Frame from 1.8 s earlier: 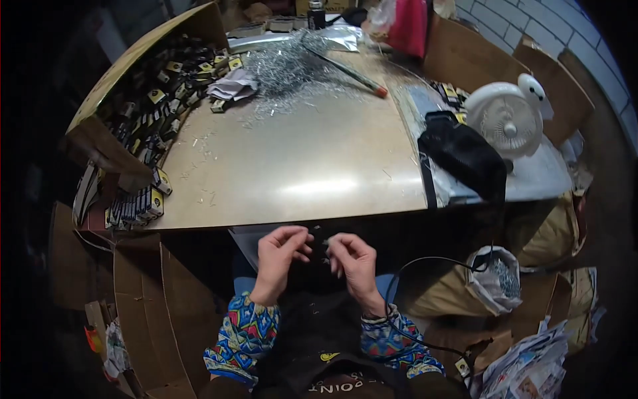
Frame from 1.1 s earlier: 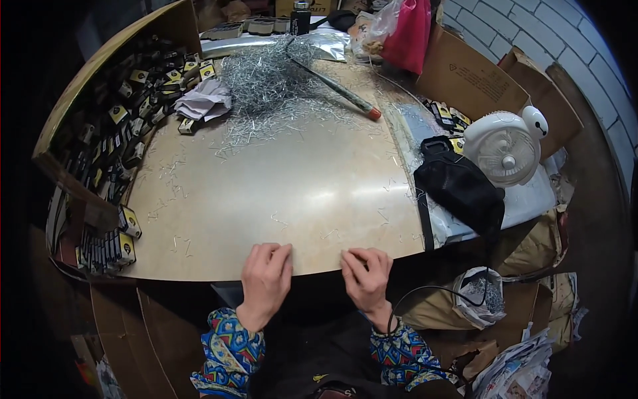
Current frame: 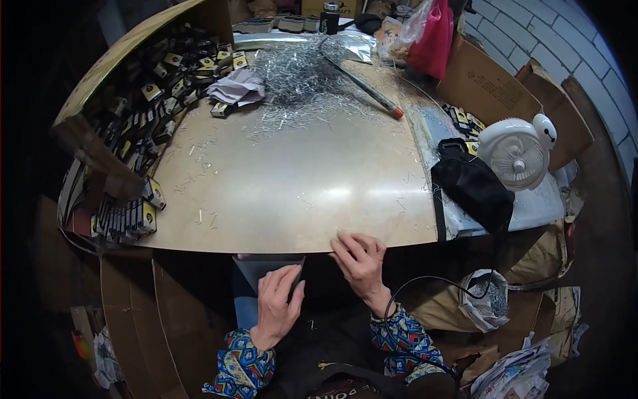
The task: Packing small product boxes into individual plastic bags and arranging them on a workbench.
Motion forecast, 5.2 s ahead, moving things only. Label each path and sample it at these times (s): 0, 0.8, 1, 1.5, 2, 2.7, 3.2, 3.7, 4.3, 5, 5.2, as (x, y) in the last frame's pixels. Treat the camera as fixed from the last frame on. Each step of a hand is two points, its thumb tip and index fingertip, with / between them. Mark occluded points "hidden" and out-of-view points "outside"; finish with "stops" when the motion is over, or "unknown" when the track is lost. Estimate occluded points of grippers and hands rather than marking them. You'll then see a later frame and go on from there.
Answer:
hand rake with red-tipped handle: (364, 87) (364, 87) (364, 87) (364, 87) (369, 89) (373, 70) (335, 38) (350, 87) (346, 121) (363, 122) (359, 103)
crumpled white paper: (237, 88) (237, 88) (237, 88) (237, 88) (237, 88) (271, 62) (230, 66) (244, 98) (246, 116) (246, 73) (281, 6)
tangled clump of metal pins: (297, 73) (297, 73) (297, 73) (297, 73) (297, 73) (297, 73) (283, 82) (275, 116) (287, 120) (294, 120) (297, 88)
few loose metal pins: hidden (289, 302) (288, 306) (311, 227) hidden hidden hidden hidden hidden hidden hidden
left hand: (301, 285)/(298, 268) (287, 310)/(291, 301) (282, 316)/(287, 308) (260, 282)/(251, 262) (250, 101)/(255, 117) (279, 71)/(280, 82) (269, 95)/(247, 75) (231, 142)/(237, 115) (244, 162)/(241, 116) (252, 102)/(244, 88) (285, 43)/(270, 35)
right hand: (338, 252)/(340, 237) (294, 299)/(290, 291) (295, 300)/(291, 290) (318, 226)/(314, 214) (415, 109)/(410, 106) (412, 50)/(402, 59) outside/(376, 19) (330, 31)/(344, 50) (314, 76)/(329, 90) (338, 56)/(349, 80) (354, 50)/(355, 74)

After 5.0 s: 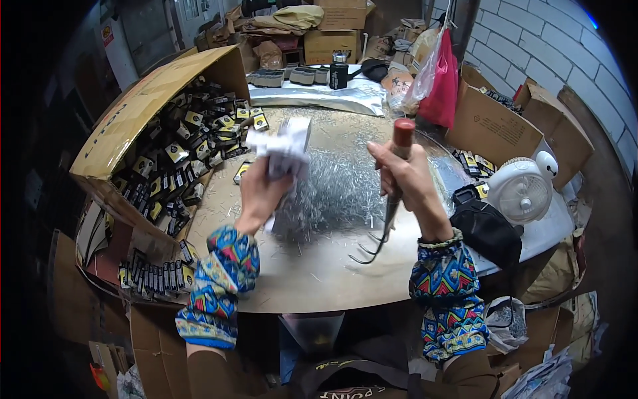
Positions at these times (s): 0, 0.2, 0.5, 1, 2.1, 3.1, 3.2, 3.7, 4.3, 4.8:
hand rake with red-tipped handle: (393, 199) (388, 182) (418, 120) (379, 67) (378, 53) (383, 122) stops
crumpled white paper: (283, 152) (316, 93) outside (245, 20) (257, 42) (264, 139) stops
tangled clump of metal pins: (327, 192) (333, 168) (338, 59) (299, 82) (326, 75) (319, 135) stops
small black and yellow box: (242, 173) (242, 173) (242, 173) (242, 173) (242, 173) hidden hidden (259, 260) (323, 364) (324, 362)
left hand: (288, 176)/(278, 161) (319, 125)/(303, 114) (292, 18)/(267, 8) (240, 43)/(229, 36) (267, 52)/(252, 42) (238, 181)/(234, 164) (236, 181)/(232, 163) (260, 260)/(260, 251) (322, 354)/(319, 349) (322, 358)/(320, 349)
right hand: (370, 143)/(381, 164) (384, 137)/(385, 158) (480, 91)/(461, 108) (387, 8)/(388, 36) outside (334, 245)/(323, 237) (335, 248)/(323, 239) (331, 269)/(326, 245) (300, 308)/(298, 285) (334, 340)/(320, 337)

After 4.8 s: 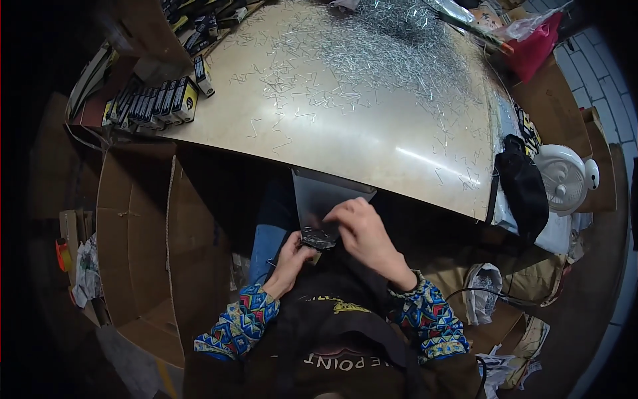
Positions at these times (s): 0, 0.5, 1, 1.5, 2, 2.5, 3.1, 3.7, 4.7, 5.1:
small black and yellow box: (312, 253) (306, 260) (325, 218) (318, 216) (315, 213) (324, 202) (332, 186) (320, 212) (313, 210) (310, 209)
left hand: (312, 248)/(311, 236) (310, 269)/(302, 233) (326, 234)/(310, 192) (332, 225)/(308, 185) (334, 224)/(305, 187) (341, 218)/(312, 177) (337, 221)/(308, 177) (336, 223)/(306, 181) (325, 217)/(303, 184) (323, 214)/(303, 193)
right hand: (343, 227)/(329, 217) (323, 249)/(319, 239) (350, 202)/(348, 197) (327, 226)/(327, 198) (331, 220)/(337, 209) (339, 202)/(335, 202) (369, 167)/(366, 164) (347, 190)/(341, 183) (322, 217)/(321, 200) (321, 211)/(322, 198)

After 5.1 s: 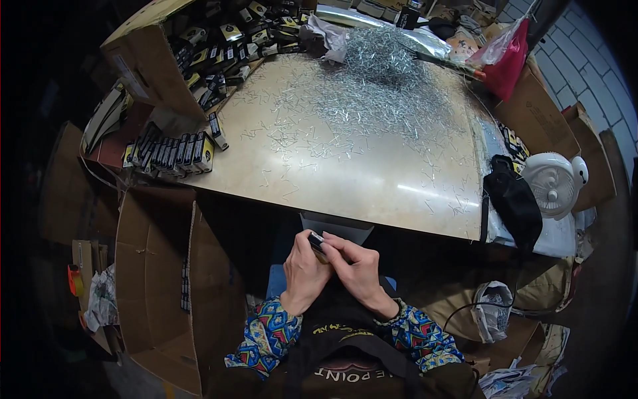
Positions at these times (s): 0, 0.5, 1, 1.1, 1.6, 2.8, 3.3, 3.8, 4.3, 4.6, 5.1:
small black and yellow box: (318, 245) (380, 187) (256, 141) (252, 143) (231, 152) hidden hidden hidden hidden hidden hidden
large cardboard carton of small boxes: (194, 55) (194, 55) (194, 55) (194, 55) (195, 33) (203, 37) stops
left hand: (329, 249)/(311, 232) (330, 222)/(314, 197) (257, 159)/(246, 141) (250, 154)/(240, 136) (203, 79)/(178, 73) (242, 147)/(227, 123) (243, 138)/(226, 113) (246, 134)/(229, 112) (253, 147)/(238, 122) (230, 152)/(219, 134) (259, 172)/(261, 161)
right hand: (327, 247)/(327, 235) (400, 192)/(399, 178) (238, 100)/(236, 98) (225, 107)/(226, 113) (275, 137)/(273, 131) (275, 129)/(260, 106) (318, 120)/(305, 100) (341, 140)/(330, 125) (357, 162)/(349, 144) (359, 180)/(360, 163) (359, 185)/(361, 172)

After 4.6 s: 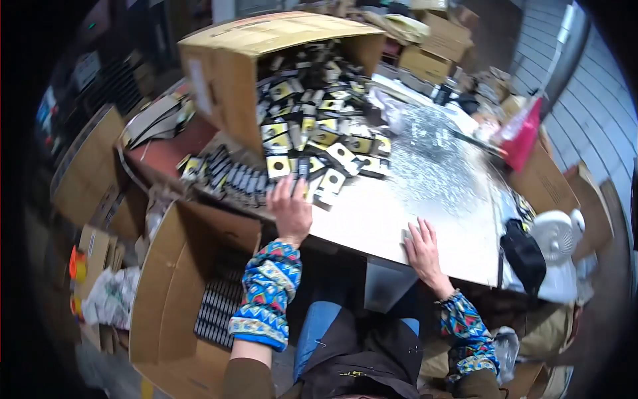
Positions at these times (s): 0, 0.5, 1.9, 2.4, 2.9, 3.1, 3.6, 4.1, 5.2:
small black and yellow box: hidden hidden (347, 289) (338, 322) (361, 331) (362, 332) (354, 334) (329, 314) (402, 265)
left hand: (306, 198)/(303, 180) (330, 221)/(335, 212) (346, 273)/(350, 271) (340, 313)/(339, 309) (362, 320)/(362, 314) (368, 323)/(363, 316) (357, 340)/(351, 313) (339, 319)/(323, 295) (325, 296)/(320, 294)
right hand: (408, 239)/(410, 226) (407, 244)/(410, 234) (426, 237)/(425, 222) (410, 228)/(408, 213) (392, 277)/(391, 260) (401, 292)/(391, 283) (387, 313)/(382, 306) (407, 322)/(409, 324) (420, 253)/(421, 256)

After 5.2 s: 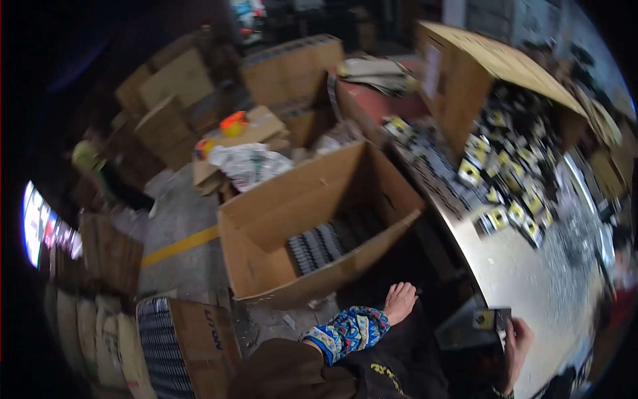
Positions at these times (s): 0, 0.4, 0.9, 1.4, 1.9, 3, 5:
small black and yellow box: (490, 319) (439, 308) (463, 316) (481, 321) (473, 312) (483, 329) (481, 327)
left hand: (414, 299)/(412, 294) (440, 323)/(440, 287) (456, 332)/(466, 296) (474, 331)/(487, 295) (468, 328)/(481, 285) (468, 342)/(488, 316) (471, 341)/(492, 307)
right hand: (509, 320)/(507, 323) (458, 304)/(456, 299) (467, 319)/(475, 312) (477, 329)/(482, 319) (485, 328)/(497, 317) (472, 338)/(484, 329) (488, 330)/(492, 323)

